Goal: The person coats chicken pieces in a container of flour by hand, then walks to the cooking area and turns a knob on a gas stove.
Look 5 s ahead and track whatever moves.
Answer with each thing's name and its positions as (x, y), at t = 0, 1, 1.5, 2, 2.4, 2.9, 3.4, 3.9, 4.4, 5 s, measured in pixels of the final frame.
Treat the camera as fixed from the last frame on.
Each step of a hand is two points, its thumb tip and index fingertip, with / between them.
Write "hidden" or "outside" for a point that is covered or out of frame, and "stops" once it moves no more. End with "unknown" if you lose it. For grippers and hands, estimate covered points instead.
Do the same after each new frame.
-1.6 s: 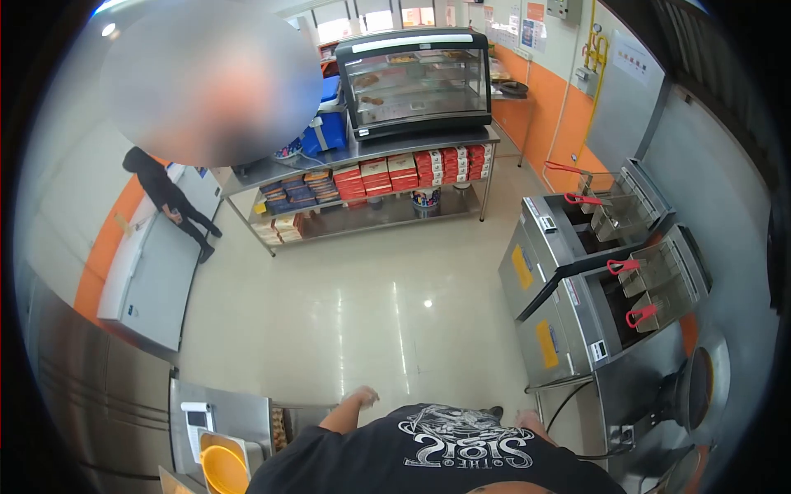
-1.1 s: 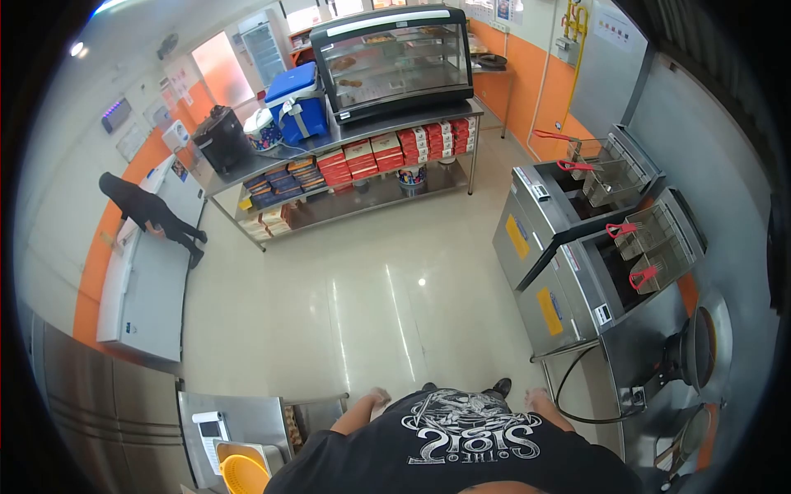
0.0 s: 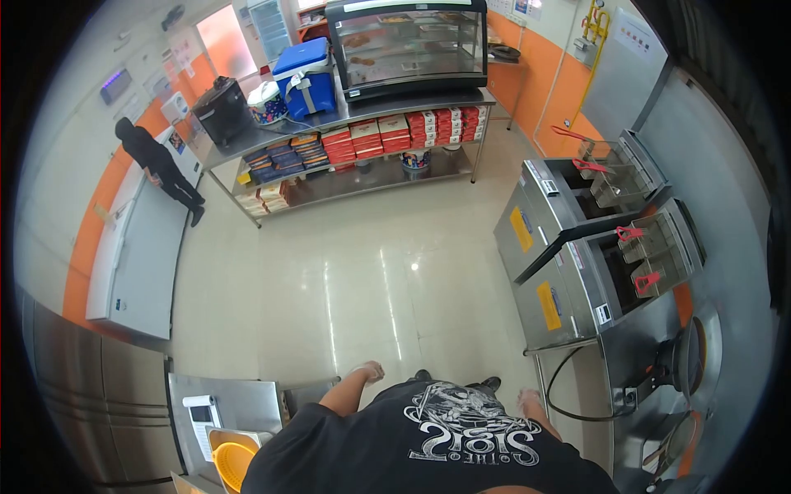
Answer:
left hand: (383, 376)/(380, 377) (386, 374)/(383, 374) (384, 376)/(380, 378) (388, 375)/(383, 377) (386, 382)/(382, 384) (384, 374)/(384, 376) (388, 374)/(383, 375) (383, 378)/(379, 380) (385, 378)/(384, 381) (393, 380)/(396, 378)
right hand: (521, 390)/(518, 393) (519, 400)/(521, 404) (521, 390)/(516, 391) (518, 395)/(514, 398) (517, 401)/(516, 402) (517, 398)/(514, 401) (516, 395)/(514, 398) (514, 400)/(510, 403) (515, 405)/(511, 408) (516, 428)/(517, 428)

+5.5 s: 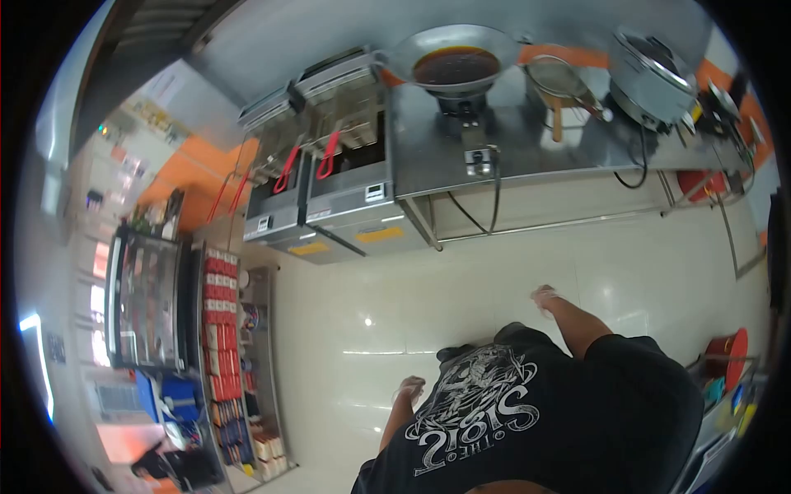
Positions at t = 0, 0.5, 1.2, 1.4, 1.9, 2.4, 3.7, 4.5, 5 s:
left hand: (425, 382)/(424, 383) (458, 342)/(455, 340) (456, 344)/(454, 344) (460, 334)/(455, 336) (455, 335)/(454, 338) (459, 322)/(453, 327) (426, 271)/(421, 278) stops
right hand: (537, 301)/(538, 298) (600, 351)/(595, 336) (576, 326)/(570, 314) (578, 318)/(573, 313) (578, 316)/(568, 306) (591, 324)/(583, 316) (557, 230)/(557, 233) (539, 230)/(541, 231) (544, 235)/(546, 236)

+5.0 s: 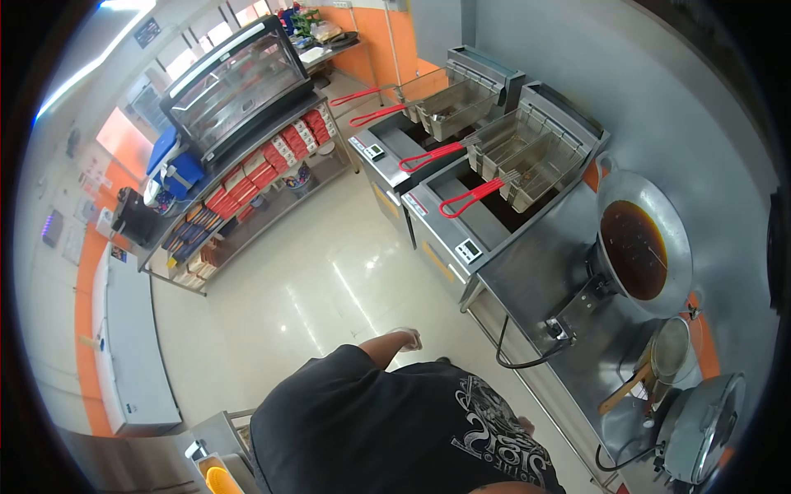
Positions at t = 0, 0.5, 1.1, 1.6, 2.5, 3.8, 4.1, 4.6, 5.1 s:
left hand: (421, 347)/(413, 345) (424, 342)/(420, 342) (415, 347)/(410, 348) (423, 345)/(419, 345) (412, 350)/(411, 346) (419, 345)/(418, 345) (414, 347)/(414, 347) (422, 348)/(420, 350) (445, 363)/(442, 365)
right hand: (513, 422)/(514, 423) (514, 426)/(515, 426) (514, 428)/(516, 427) (511, 428)/(514, 426) (510, 433)/(510, 435) (510, 427)/(508, 429) (515, 425)/(513, 426) (517, 429)/(516, 430) (526, 451)/(528, 449)

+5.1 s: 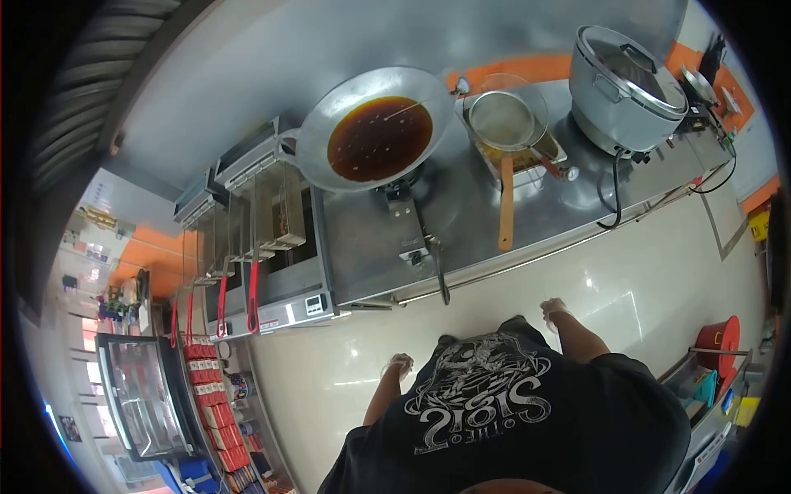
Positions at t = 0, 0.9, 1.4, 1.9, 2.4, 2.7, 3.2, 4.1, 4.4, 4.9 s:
left hand: (411, 361)/(414, 363) (459, 345)/(459, 346) (456, 350)/(454, 352) (466, 339)/(462, 341) (468, 344)/(464, 347) (468, 352)/(464, 354) (463, 358)/(461, 361) (468, 355)/(465, 356) stops
right hand: (546, 311)/(545, 308) (585, 291)/(580, 287) (568, 286)/(565, 284) (583, 293)/(580, 290) (587, 301)/(583, 297) (578, 297)/(576, 294) stops

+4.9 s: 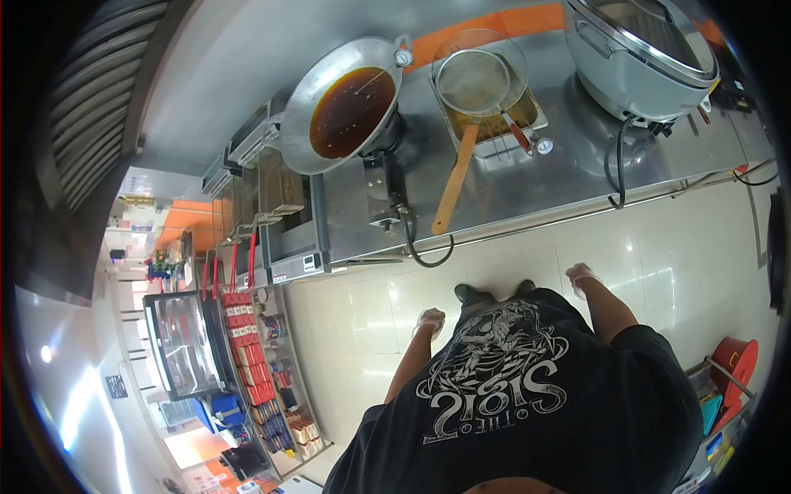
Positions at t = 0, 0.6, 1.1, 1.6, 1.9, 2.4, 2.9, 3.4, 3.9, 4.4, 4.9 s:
left hand: (441, 319)/(440, 320) (440, 320)/(438, 321) (441, 317)/(439, 319) (443, 323)/(442, 322) (443, 325)/(442, 323) (445, 335)/(444, 335) (453, 354)/(452, 353) (475, 434)/(476, 433) (504, 451)/(506, 447) (476, 456)/(478, 453) (489, 440)/(490, 437)
right hand: (574, 280)/(572, 277) (574, 279)/(572, 278) (573, 278)/(573, 276) (579, 286)/(576, 281) (577, 287)/(573, 281) (574, 294)/(573, 289) (569, 286)/(569, 281) (550, 335)/(546, 324) (518, 328)/(517, 320) (524, 341)/(521, 330) (534, 342)/(529, 333)

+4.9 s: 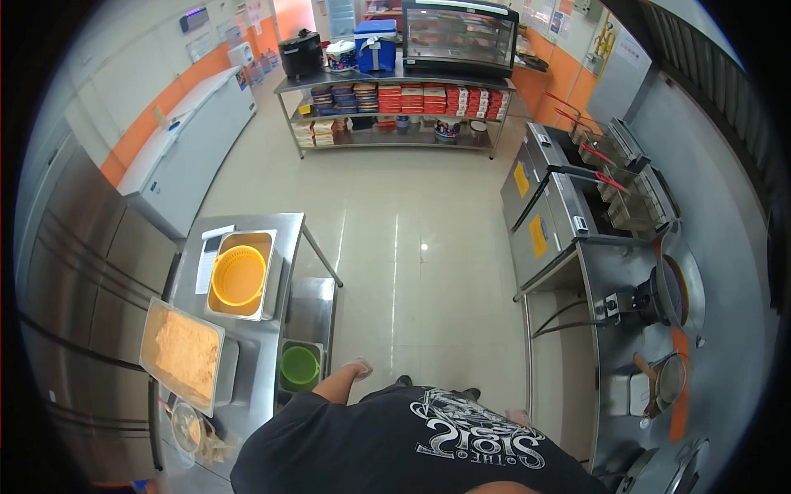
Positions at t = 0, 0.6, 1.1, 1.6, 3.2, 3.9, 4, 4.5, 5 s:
right hand: (502, 424)/(505, 418) (502, 410)/(504, 407) (497, 406)/(499, 406) (493, 412)/(494, 413) (492, 410)/(490, 413) (489, 408)/(487, 409) stops

